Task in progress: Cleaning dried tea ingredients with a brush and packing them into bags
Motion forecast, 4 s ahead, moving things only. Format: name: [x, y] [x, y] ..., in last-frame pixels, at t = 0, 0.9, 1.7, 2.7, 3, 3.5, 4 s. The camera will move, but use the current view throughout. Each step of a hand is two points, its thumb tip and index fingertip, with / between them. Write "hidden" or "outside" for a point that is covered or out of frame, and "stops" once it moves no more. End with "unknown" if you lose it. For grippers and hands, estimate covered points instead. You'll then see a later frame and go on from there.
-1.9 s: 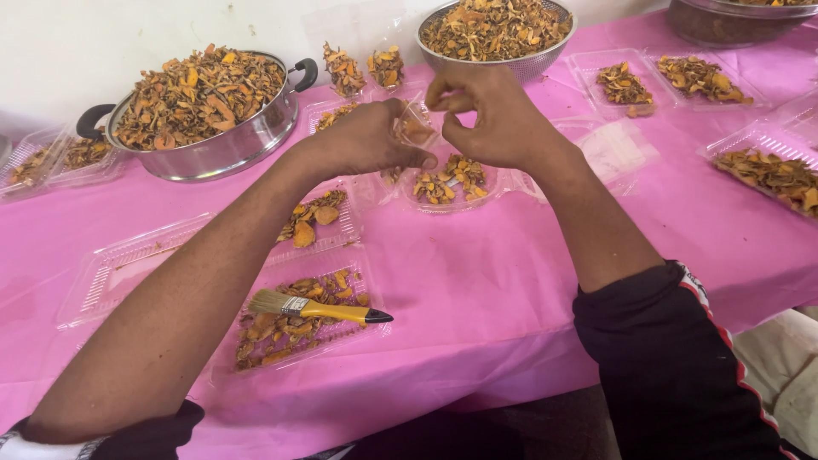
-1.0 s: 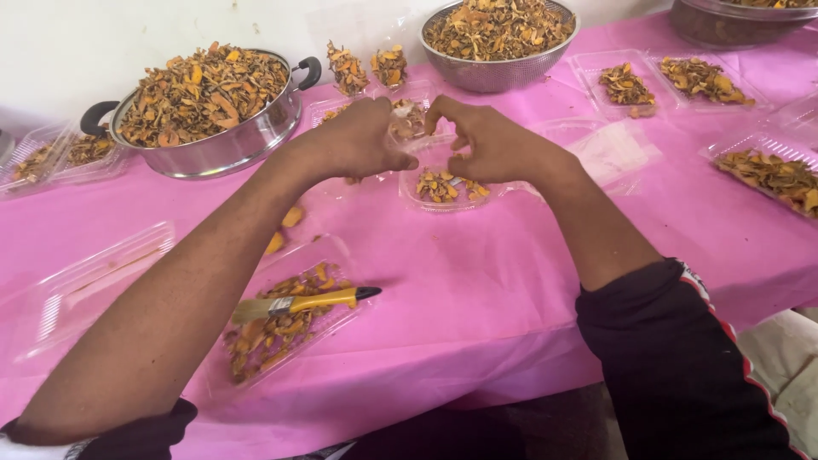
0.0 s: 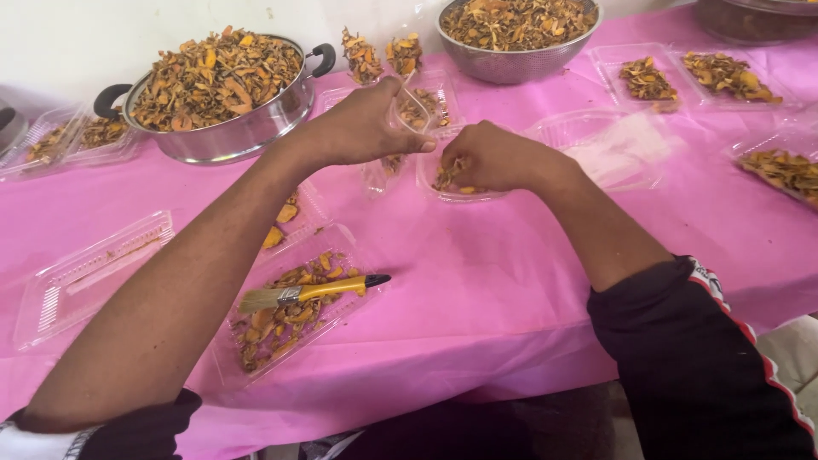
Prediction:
small clear plastic bag: [401, 133] [414, 155] stops
left hand: [435, 147]/[405, 94] [462, 172]/[430, 151] [453, 170]/[422, 137] [454, 169]/[421, 132] [450, 168]/[421, 133] [455, 162]/[429, 130] [457, 163]/[423, 121]
right hand: [456, 181]/[447, 174] [469, 127]/[471, 123] [491, 183]/[474, 151] [490, 162]/[478, 158] [508, 120]/[499, 115] [443, 125]/[466, 101] [484, 174]/[461, 152]

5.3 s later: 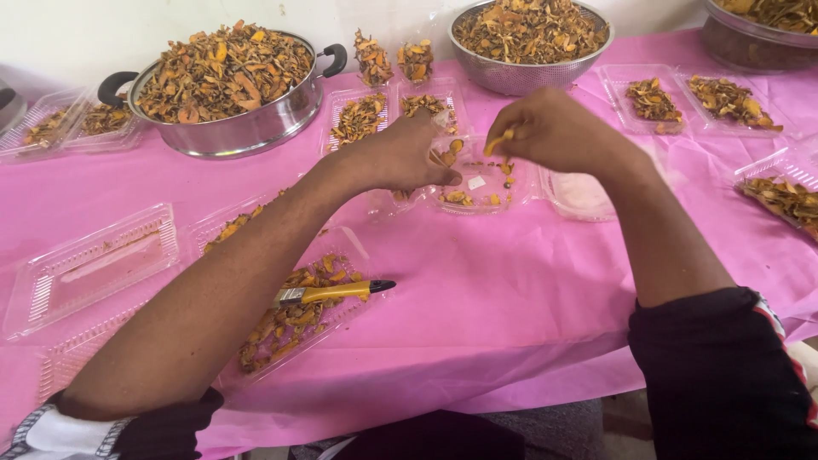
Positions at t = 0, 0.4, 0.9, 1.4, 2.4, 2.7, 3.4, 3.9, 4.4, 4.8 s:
small clear plastic bag: [427, 156] [428, 157] [423, 162] [419, 154] [420, 161] stops
left hand: [464, 192]/[430, 145] [453, 180]/[435, 157] [463, 176]/[430, 158] [452, 180]/[418, 158] [451, 189]/[418, 144] [449, 187]/[419, 137] [449, 200]/[416, 149] stops
right hand: [495, 152]/[481, 146] [452, 138]/[454, 106] [440, 126]/[434, 124] [497, 183]/[482, 152] [500, 191]/[503, 191] [475, 121]/[473, 128] [481, 208]/[462, 186] [450, 216]/[453, 182] [437, 218]/[444, 200] [432, 229]/[442, 200]

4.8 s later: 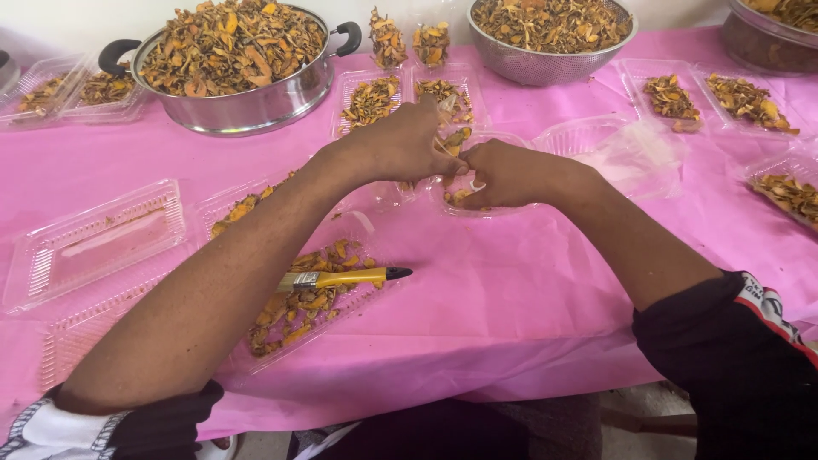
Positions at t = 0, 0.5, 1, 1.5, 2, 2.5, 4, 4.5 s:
left hand: [466, 185]/[434, 131] [465, 178]/[431, 126] [463, 177]/[424, 121] [468, 164]/[436, 123] [467, 158]/[440, 133] [460, 170]/[428, 115] [458, 173]/[429, 120] [457, 174]/[428, 126]
right hand: [449, 216]/[458, 186] [455, 212]/[464, 204] [486, 168]/[472, 156] [449, 117]/[473, 107] [450, 106]/[439, 147] [517, 194]/[471, 162] [491, 176]/[524, 223] [481, 181]/[549, 195]

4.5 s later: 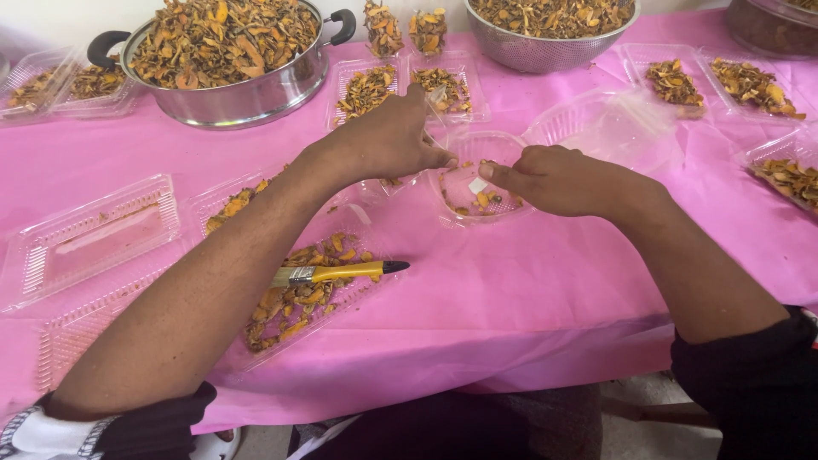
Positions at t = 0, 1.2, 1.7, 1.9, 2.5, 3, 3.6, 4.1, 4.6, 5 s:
round clear plastic clamshell container: [482, 178] [504, 161] [494, 167] [495, 166] [493, 166] [483, 165] stops
right hand: [478, 169]/[547, 183] [502, 167]/[488, 163] [488, 192]/[472, 154] [485, 190]/[471, 152] [480, 189]/[455, 181] [468, 195]/[449, 191] [476, 193]/[451, 193] [476, 196]/[451, 199] [463, 201]/[458, 205] [463, 199]/[454, 201]

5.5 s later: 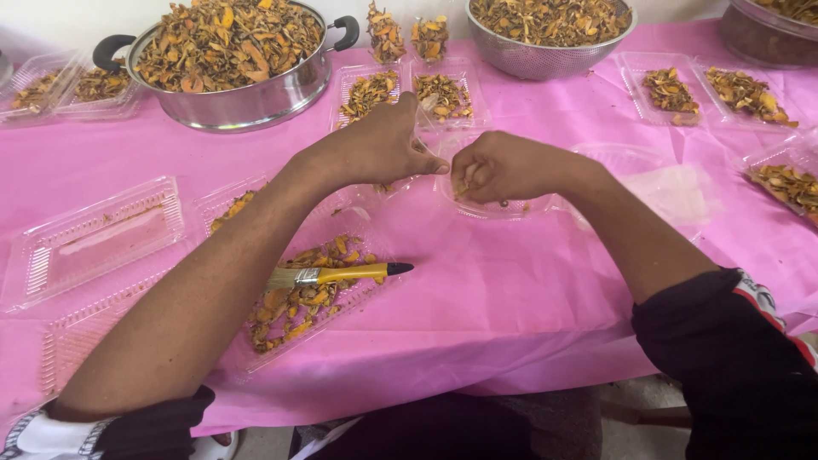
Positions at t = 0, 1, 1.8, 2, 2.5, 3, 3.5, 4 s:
left hand: [452, 186]/[417, 134] [436, 174]/[409, 133] [438, 178]/[413, 131] [437, 179]/[412, 130] [435, 181]/[411, 137] [439, 184]/[415, 134] [430, 180]/[406, 133] [440, 186]/[414, 130]
right hand: [471, 195]/[459, 192] [498, 198]/[483, 191] [466, 126]/[461, 130] [480, 193]/[463, 167] [475, 208]/[471, 211] [459, 132]/[462, 134] [489, 185]/[460, 187] [451, 124]/[454, 123]

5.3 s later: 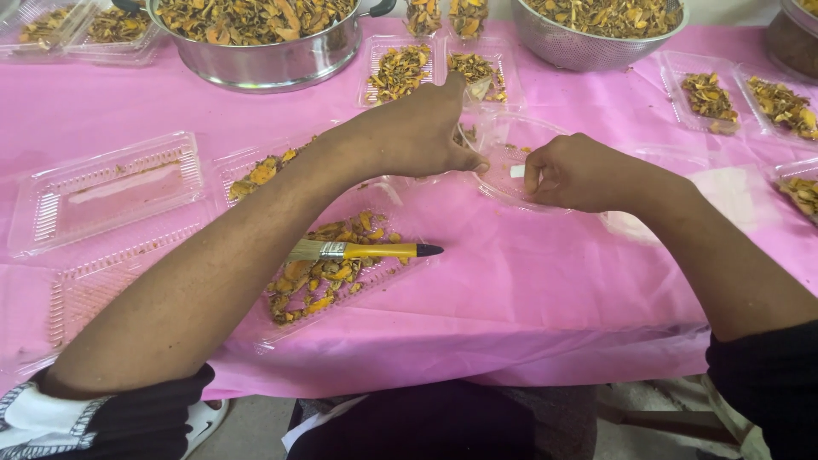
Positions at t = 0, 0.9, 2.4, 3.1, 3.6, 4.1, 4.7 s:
small clear plastic bag: [460, 133] [460, 133] [452, 135] [444, 134] stops
left hand: [481, 169]/[459, 103] [481, 167]/[459, 98] [475, 170]/[453, 104] [472, 166]/[447, 115] [467, 180]/[443, 117] [468, 177]/[440, 111] [470, 177]/[441, 110]
right hand: [538, 197]/[538, 200] [559, 139]/[529, 138] [520, 97]/[519, 100] [503, 100]/[498, 102] [530, 163]/[508, 148] [528, 157]/[516, 146] [533, 134]/[533, 125]

